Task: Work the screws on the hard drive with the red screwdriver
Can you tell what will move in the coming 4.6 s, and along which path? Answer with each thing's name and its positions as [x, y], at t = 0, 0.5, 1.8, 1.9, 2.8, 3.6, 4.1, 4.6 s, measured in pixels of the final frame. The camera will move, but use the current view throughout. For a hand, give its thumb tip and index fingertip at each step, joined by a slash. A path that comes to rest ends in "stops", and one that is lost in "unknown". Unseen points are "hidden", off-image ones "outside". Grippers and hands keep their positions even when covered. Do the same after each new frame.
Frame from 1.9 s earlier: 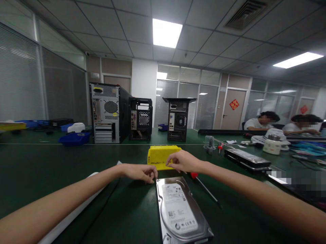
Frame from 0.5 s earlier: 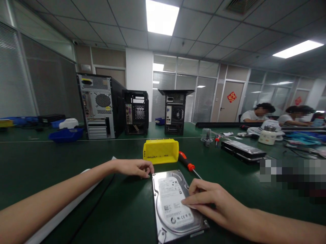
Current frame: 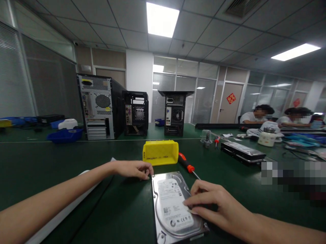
red and black screwdriver: [190, 167] [190, 167] [190, 167] [190, 167] [190, 167] [190, 167] [193, 154] [191, 138]
yellow plastic bin: [160, 152] [160, 152] [160, 152] [160, 152] [160, 152] [160, 152] [155, 154] [149, 156]
right hand: [194, 211]/[183, 207] [195, 205]/[185, 206] outside/[156, 240] outside/[157, 238] [178, 242]/[158, 242] [186, 159]/[184, 156] [189, 153]/[185, 151] [192, 138]/[189, 138]

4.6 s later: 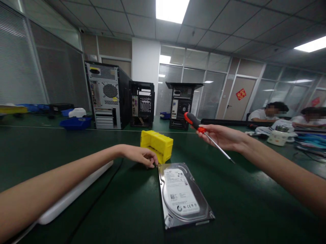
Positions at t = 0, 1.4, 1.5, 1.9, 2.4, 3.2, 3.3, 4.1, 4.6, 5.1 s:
red and black screwdriver: [201, 129] [197, 120] [207, 116] [209, 120] [191, 143] [187, 147] [187, 147] [184, 148] stops
yellow plastic bin: [157, 145] [165, 143] [165, 144] [167, 142] [163, 142] stops
left hand: [154, 167]/[158, 166] [152, 147]/[150, 142] [153, 148]/[150, 143] [153, 146]/[151, 136] [155, 204]/[158, 193] [160, 219]/[155, 225] stops
right hand: [202, 129]/[199, 130] [189, 119]/[190, 124] [204, 102]/[200, 110] [207, 103]/[208, 95] [202, 111]/[187, 111] [195, 115]/[181, 114] [196, 115]/[181, 113] [197, 114]/[180, 115] [199, 115]/[182, 116] [195, 117]/[181, 116]

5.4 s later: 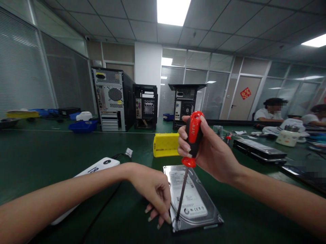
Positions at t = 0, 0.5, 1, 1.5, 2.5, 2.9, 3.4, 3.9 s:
left hand: [167, 221]/[163, 226] [167, 221]/[163, 226] [168, 221]/[163, 228] [165, 222]/[163, 228] [164, 222]/[161, 228] [160, 223]/[161, 228] [161, 223]/[161, 226] [170, 233]/[181, 216]

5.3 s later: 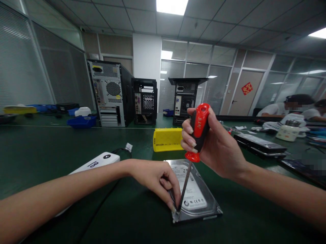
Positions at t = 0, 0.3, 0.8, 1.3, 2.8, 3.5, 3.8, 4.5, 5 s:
red and black screwdriver: [195, 145] [195, 145] [196, 145] [196, 146] [199, 144] [200, 144] [201, 142] [205, 137] [203, 138]
left hand: [175, 214]/[183, 214] [176, 214]/[183, 215] [177, 213]/[184, 212] [177, 215]/[183, 214] [174, 209]/[179, 210] [173, 209]/[178, 207] [173, 211]/[178, 208] [172, 200]/[177, 192] [174, 201]/[177, 194]
right hand: [207, 112]/[191, 112] [208, 111]/[191, 110] [209, 110]/[192, 110] [210, 109]/[192, 110] [218, 110]/[199, 109] [222, 107]/[201, 107] [224, 104]/[204, 105] [233, 102]/[213, 99] [230, 103]/[209, 100]

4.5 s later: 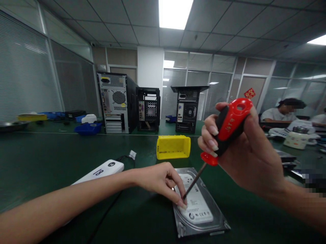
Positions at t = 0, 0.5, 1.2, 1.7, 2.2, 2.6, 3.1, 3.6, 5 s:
red and black screwdriver: [217, 146] [215, 147] [214, 149] [212, 152] [208, 153] [207, 155] stops
left hand: [182, 214]/[186, 205] [184, 215]/[186, 206] [188, 225]/[189, 214] [187, 232]/[188, 219] [180, 203]/[183, 199] [180, 200]/[185, 200] [180, 197]/[184, 196] [181, 196]/[185, 194] [181, 194]/[184, 193]
right hand: [244, 111]/[224, 109] [241, 111]/[219, 109] [237, 114]/[214, 110] [233, 115]/[211, 112] [223, 118]/[202, 115] [220, 120]/[201, 118] [219, 120]/[201, 119] [221, 118]/[201, 114] [219, 120]/[200, 114]

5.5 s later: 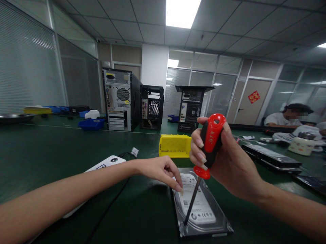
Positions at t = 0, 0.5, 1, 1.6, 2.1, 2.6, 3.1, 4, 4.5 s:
left hand: [179, 193]/[183, 192] [179, 195]/[184, 195] [185, 229]/[189, 224] [182, 223]/[188, 223] [186, 230]/[194, 226] [186, 233]/[189, 224] [185, 233]/[189, 221] [178, 222]/[187, 214] [178, 221]/[185, 215]
right hand: [221, 125]/[202, 119] [218, 124]/[200, 120] [214, 125]/[199, 123] [218, 125]/[203, 122] [218, 125]/[201, 122] [222, 127]/[205, 122] [225, 122]/[209, 120] stops

